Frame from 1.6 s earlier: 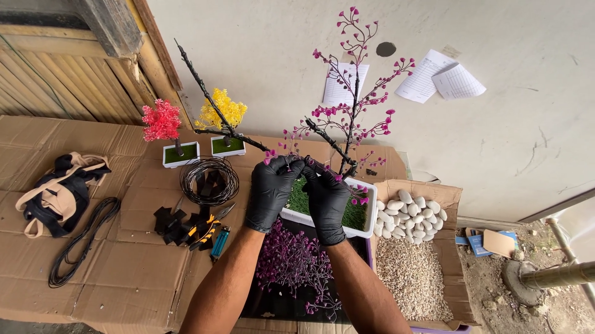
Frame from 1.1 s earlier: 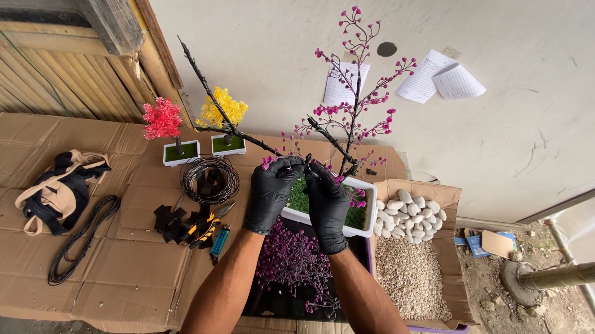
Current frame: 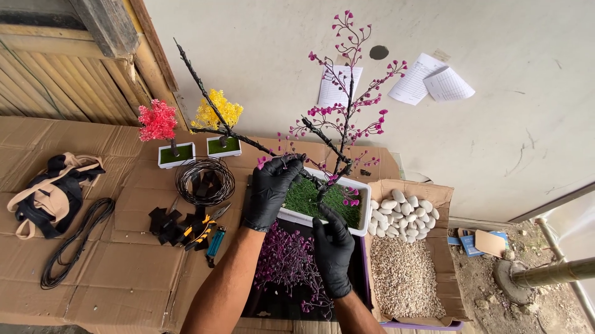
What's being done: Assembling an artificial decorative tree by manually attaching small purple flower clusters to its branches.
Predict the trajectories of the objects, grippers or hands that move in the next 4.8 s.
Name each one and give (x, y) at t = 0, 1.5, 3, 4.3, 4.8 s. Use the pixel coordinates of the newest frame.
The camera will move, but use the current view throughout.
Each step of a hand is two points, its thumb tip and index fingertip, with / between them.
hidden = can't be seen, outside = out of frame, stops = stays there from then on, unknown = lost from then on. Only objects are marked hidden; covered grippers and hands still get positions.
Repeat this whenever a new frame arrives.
purple flower sprig: hidden hidden (267, 225) (264, 220) (258, 210)
left hand: (299, 165)/(301, 156) (277, 275)/(275, 258) (286, 237)/(291, 252) (295, 241)/(296, 234) (283, 231)/(288, 227)
right hand: (314, 222)/(320, 208) (328, 277)/(326, 264) (330, 249)/(319, 235) (301, 238)/(302, 240) (322, 233)/(300, 230)

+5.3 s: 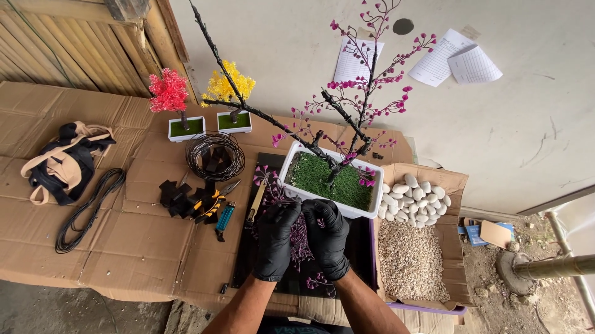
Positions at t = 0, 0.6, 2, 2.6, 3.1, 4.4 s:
purple flower sprig: (271, 184) (274, 190) (272, 159) (276, 155) (277, 157) (289, 168)
left hand: (305, 198)/(295, 197) (309, 191)/(301, 186) (309, 147)/(310, 150) (312, 146)/(314, 150) (301, 148)/(299, 146) (314, 159)/(318, 158)
right hand: (304, 206)/(306, 204) (305, 188)/(303, 192) (320, 149)/(323, 140) (314, 142)/(320, 142) (316, 141)/(321, 143) (317, 147)/(320, 144)

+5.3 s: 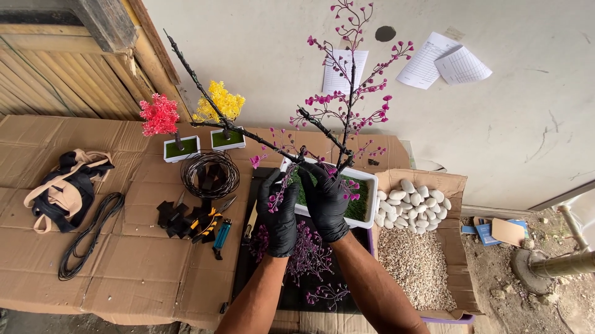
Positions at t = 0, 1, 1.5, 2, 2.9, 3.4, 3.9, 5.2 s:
purple flower sprig: (326, 295) (326, 295) (326, 295) (326, 295) (326, 295) (326, 295) (316, 292) (319, 267)
left hand: (301, 187)/(276, 173) (295, 189)/(282, 183) (312, 206)/(300, 195) (292, 220)/(288, 207) (264, 250)/(262, 239) (262, 254)/(261, 241) (287, 272)/(284, 261) (309, 269)/(309, 269)
right hand: (303, 170)/(305, 163) (300, 165)/(298, 161) (290, 160)/(300, 173) (314, 172)/(296, 162) (302, 165)/(291, 160) (295, 180)/(298, 175) (319, 287)/(313, 266) (332, 285)/(325, 268)

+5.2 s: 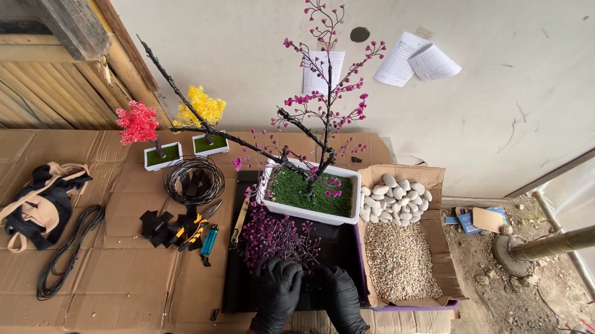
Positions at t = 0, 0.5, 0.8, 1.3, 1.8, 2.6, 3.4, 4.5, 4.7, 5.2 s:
purple flower sprig: (310, 266) (310, 260) (308, 260) (294, 267) (301, 262) (303, 239) (292, 252) (300, 262) (303, 262) (315, 256)
left hand: (299, 269)/(299, 268) (290, 263)/(290, 254) (278, 259)/(279, 250) (282, 255)/(282, 246) (285, 260)/(285, 251) (303, 258)/(303, 240) (290, 265)/(294, 255) (309, 276)/(310, 271) (310, 276)/(311, 272) (316, 271)/(315, 267)
right hand: (324, 283)/(316, 267) (327, 265)/(329, 252) (337, 258)/(340, 249) (306, 275)/(305, 269) (316, 271)/(315, 274) (323, 251)/(320, 244) (304, 273)/(303, 274) (306, 285)/(311, 281) (309, 285)/(312, 280) (314, 277)/(318, 273)

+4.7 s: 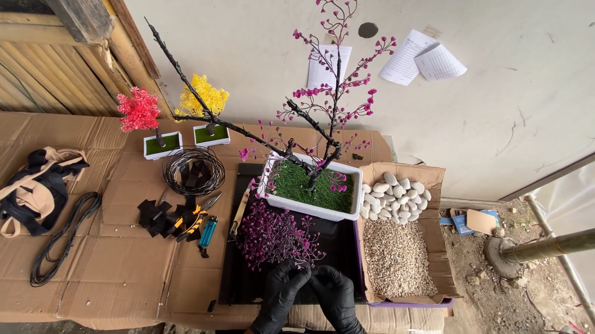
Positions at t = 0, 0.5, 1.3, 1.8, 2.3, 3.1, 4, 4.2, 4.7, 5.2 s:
purple flower sprig: (302, 256) (315, 250) (371, 218) (397, 228) (373, 218) (406, 184) (386, 151) (380, 148) (388, 154) (389, 155)
left hand: (309, 270)/(310, 266) (315, 265)/(315, 261) (323, 216)/(321, 206) (341, 180)/(332, 152) (337, 163)/(336, 150) (342, 155)/(338, 148) (342, 155)/(340, 150) (342, 156)/(339, 148) stops
right hand: (307, 278)/(311, 274) (312, 271)/(316, 267) (347, 240)/(353, 236) (356, 228)/(360, 225) (348, 239)/(352, 235) (351, 180)/(358, 183) (342, 152)/(346, 152) stops

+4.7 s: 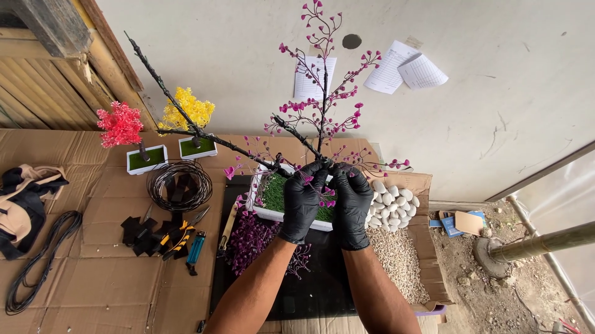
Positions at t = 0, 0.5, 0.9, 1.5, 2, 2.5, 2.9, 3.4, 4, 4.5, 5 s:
purple flower sprig: (377, 167) (377, 168) (372, 169) (371, 170) (363, 176) (363, 183) (362, 188) (366, 185) (362, 190) (363, 192) (367, 195)
left hand: (330, 169)/(327, 161) (328, 172)/(325, 162) (329, 173)/(328, 162) (328, 172)/(326, 162) (326, 170)/(326, 162) (326, 171)/(325, 163) (326, 171)/(325, 164) (325, 169)/(325, 162) (327, 171)/(327, 164) (321, 173)/(319, 163) (282, 251)/(282, 233)
right hand: (333, 165)/(335, 164) (329, 166)/(335, 164) (330, 167)/(336, 165) (328, 170)/(334, 169) (331, 169)/(336, 169) (330, 168)/(336, 166) (325, 169)/(336, 166) (325, 167)/(334, 164) (325, 172)/(342, 163) (333, 184)/(344, 181) (331, 275)/(333, 266)

